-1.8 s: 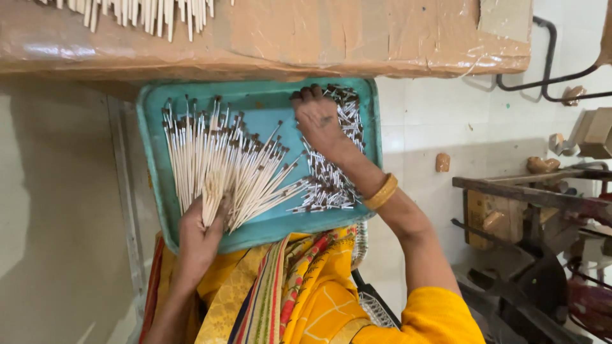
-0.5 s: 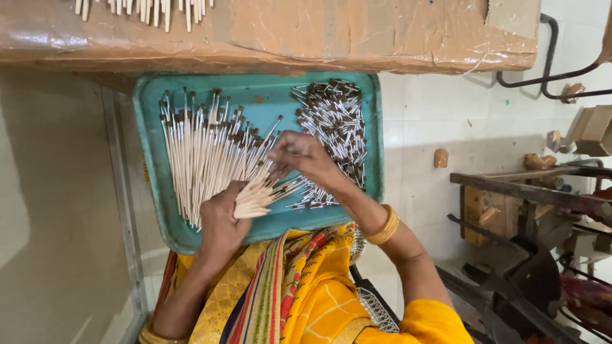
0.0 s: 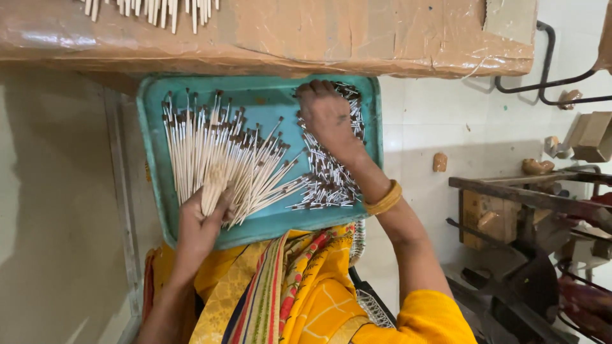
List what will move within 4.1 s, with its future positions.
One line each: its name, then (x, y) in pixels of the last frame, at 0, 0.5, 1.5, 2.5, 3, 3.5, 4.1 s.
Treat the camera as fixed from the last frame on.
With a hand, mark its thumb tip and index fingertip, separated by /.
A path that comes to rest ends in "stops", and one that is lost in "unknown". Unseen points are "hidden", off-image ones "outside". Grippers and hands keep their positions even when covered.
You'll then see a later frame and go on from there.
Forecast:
bundle of wooden brush handles: (214, 189) (233, 188) (216, 182) (221, 200) (223, 176) (255, 199) (217, 178)
left hand: (229, 197)/(232, 187) (261, 196)/(260, 185) (246, 186)/(250, 174) (232, 208)/(233, 195) (248, 183)/(253, 172) (249, 200)/(252, 186) (249, 185)/(250, 176)
right hand: (302, 107)/(301, 95) (291, 147)/(293, 149) (285, 131)/(285, 128) (300, 108)/(298, 101) (289, 133)/(288, 135) (275, 154)/(277, 159) (277, 128)/(277, 127)

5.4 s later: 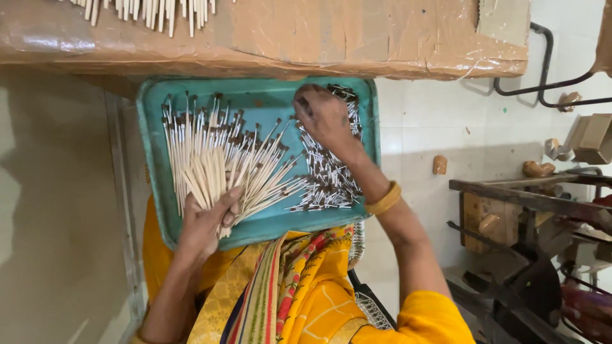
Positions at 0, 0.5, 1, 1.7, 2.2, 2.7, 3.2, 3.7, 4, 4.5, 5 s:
bundle of wooden brush handles: (210, 183) (226, 178) (219, 198) (232, 179) (239, 178) (236, 178) (210, 195) (233, 180) (235, 179) (235, 184) (251, 190)
left hand: (236, 194)/(236, 192) (254, 187)/(260, 178) (223, 206)/(226, 191) (255, 188)/(256, 175) (262, 189)/(270, 179) (264, 186)/(266, 180) (223, 198)/(225, 200) (259, 185)/(265, 175) (266, 192)/(262, 179) (261, 192)/(257, 189) (259, 197)/(262, 185)
right hand: (297, 106)/(301, 99) (285, 146)/(286, 149) (322, 126)/(316, 118) (317, 115)/(317, 109) (299, 137)/(297, 140) (290, 146)/(293, 148) (299, 109)/(296, 105) (296, 135)/(293, 138) (296, 142)/(295, 144) (283, 149)/(283, 155) (280, 152)/(286, 155)

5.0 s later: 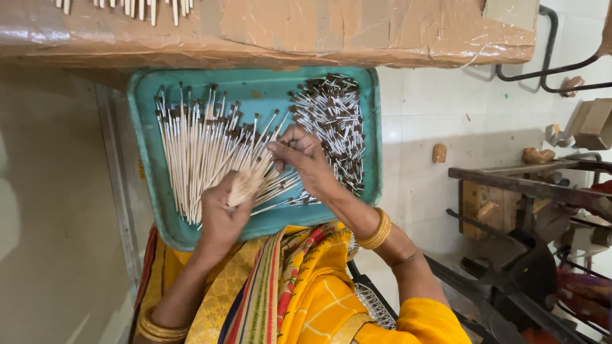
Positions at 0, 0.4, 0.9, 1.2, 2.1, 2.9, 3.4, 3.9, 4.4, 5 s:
bundle of wooden brush handles: (245, 187) (224, 182) (232, 171) (237, 173) (215, 176) (241, 184) (215, 176) (228, 178) (233, 179) (242, 154)
left hand: (253, 194)/(256, 182) (222, 193)/(222, 176) (259, 180)/(264, 166) (263, 181)/(270, 172) (241, 187)/(246, 187) (235, 185)/(236, 177) (241, 184)/(245, 170) (255, 185)/(261, 177) (225, 186)/(225, 163) (227, 171)/(229, 147)
right hand: (275, 147)/(280, 149) (313, 106)/(306, 93) (301, 123)/(300, 123) (300, 133)/(301, 136) (291, 114)/(293, 111) (288, 120)/(287, 117) (280, 117)/(282, 113) (288, 136)/(290, 137) (301, 145)/(307, 144) (302, 150)/(309, 150)

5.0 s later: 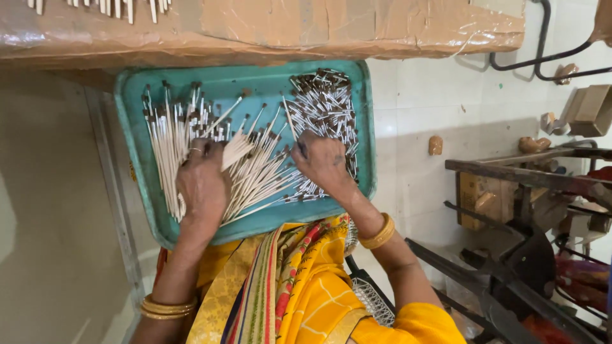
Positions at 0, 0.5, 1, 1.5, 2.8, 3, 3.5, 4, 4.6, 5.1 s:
bundle of wooden brush handles: (234, 153) (236, 190) (217, 175) (224, 175) (212, 196) (198, 189) (216, 177) (218, 177) (241, 191) (206, 180)
left hand: (219, 170)/(220, 147) (232, 203)/(237, 184) (236, 183)/(237, 185) (247, 184)/(254, 172) (219, 203)/(217, 182) (211, 195)/(215, 182) (246, 191)/(245, 176) (252, 186)/(249, 184) (253, 194)/(251, 172) (210, 192)/(196, 167)
right hand: (294, 147)/(302, 146) (304, 120)/(300, 109) (301, 108)/(304, 101) (291, 130)/(291, 133) (289, 105)/(284, 94) (288, 96)/(281, 82) (281, 135)/(280, 138) (273, 147)/(275, 150) (271, 142)/(273, 145) (294, 101)/(287, 86)

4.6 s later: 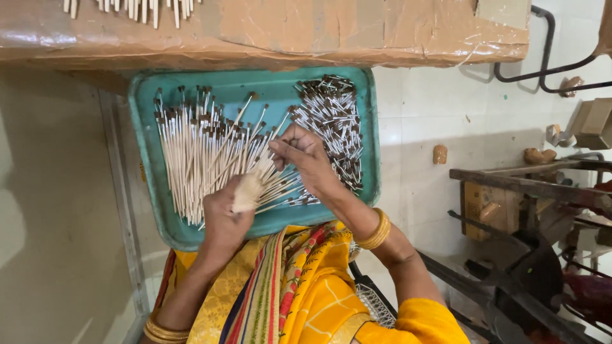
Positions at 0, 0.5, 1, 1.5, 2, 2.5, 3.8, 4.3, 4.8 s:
bundle of wooden brush handles: (247, 192) (213, 180) (229, 173) (245, 187) (157, 229) (222, 154) (228, 161) (236, 163) (215, 161)
left hand: (258, 195)/(256, 174) (217, 192)/(204, 168) (253, 180)/(261, 168) (237, 198)/(239, 173) (177, 233)/(180, 224) (248, 166)/(247, 154) (249, 174)/(252, 175) (258, 172)/(261, 173) (228, 168)/(225, 157)
right hand: (277, 145)/(279, 149) (300, 107)/(293, 92) (295, 129)/(294, 132) (287, 121)/(288, 116) (227, 124)/(223, 115) (292, 86)/(294, 85) (291, 108)/(290, 107) (279, 129)/(280, 132) (288, 91)/(284, 76)

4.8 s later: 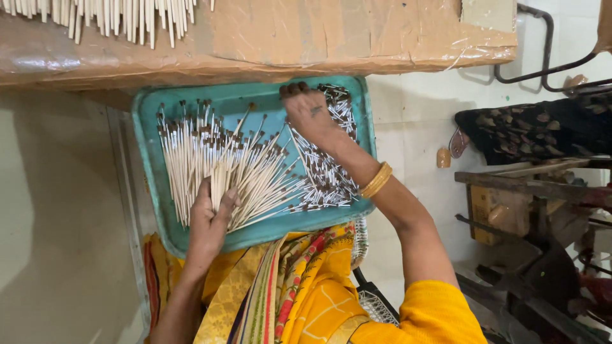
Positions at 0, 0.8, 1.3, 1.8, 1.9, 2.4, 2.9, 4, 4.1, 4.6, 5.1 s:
bundle of wooden brush handles: (220, 184) (239, 180) (235, 196) (230, 180) (233, 180) (260, 195) (225, 185) (233, 192) (256, 189) (217, 198) (235, 182)
left hand: (233, 191)/(230, 180) (262, 185)/(267, 175) (238, 203)/(240, 184) (252, 190)/(256, 177) (254, 189)/(261, 178) (247, 205)/(250, 180) (247, 194)/(250, 193) (264, 193)/(266, 182) (259, 191)/(263, 170) (234, 200)/(240, 192) (257, 193)/(264, 182)
right hand: (288, 114)/(284, 100) (290, 141)/(294, 142) (289, 112)/(297, 113) (287, 132)/(287, 133) (286, 138)/(286, 139) (277, 149)/(275, 155) (280, 129)/(280, 130) (280, 154)/(285, 154) (275, 145)/(282, 149) (305, 123)/(297, 107) (296, 139)/(292, 139)

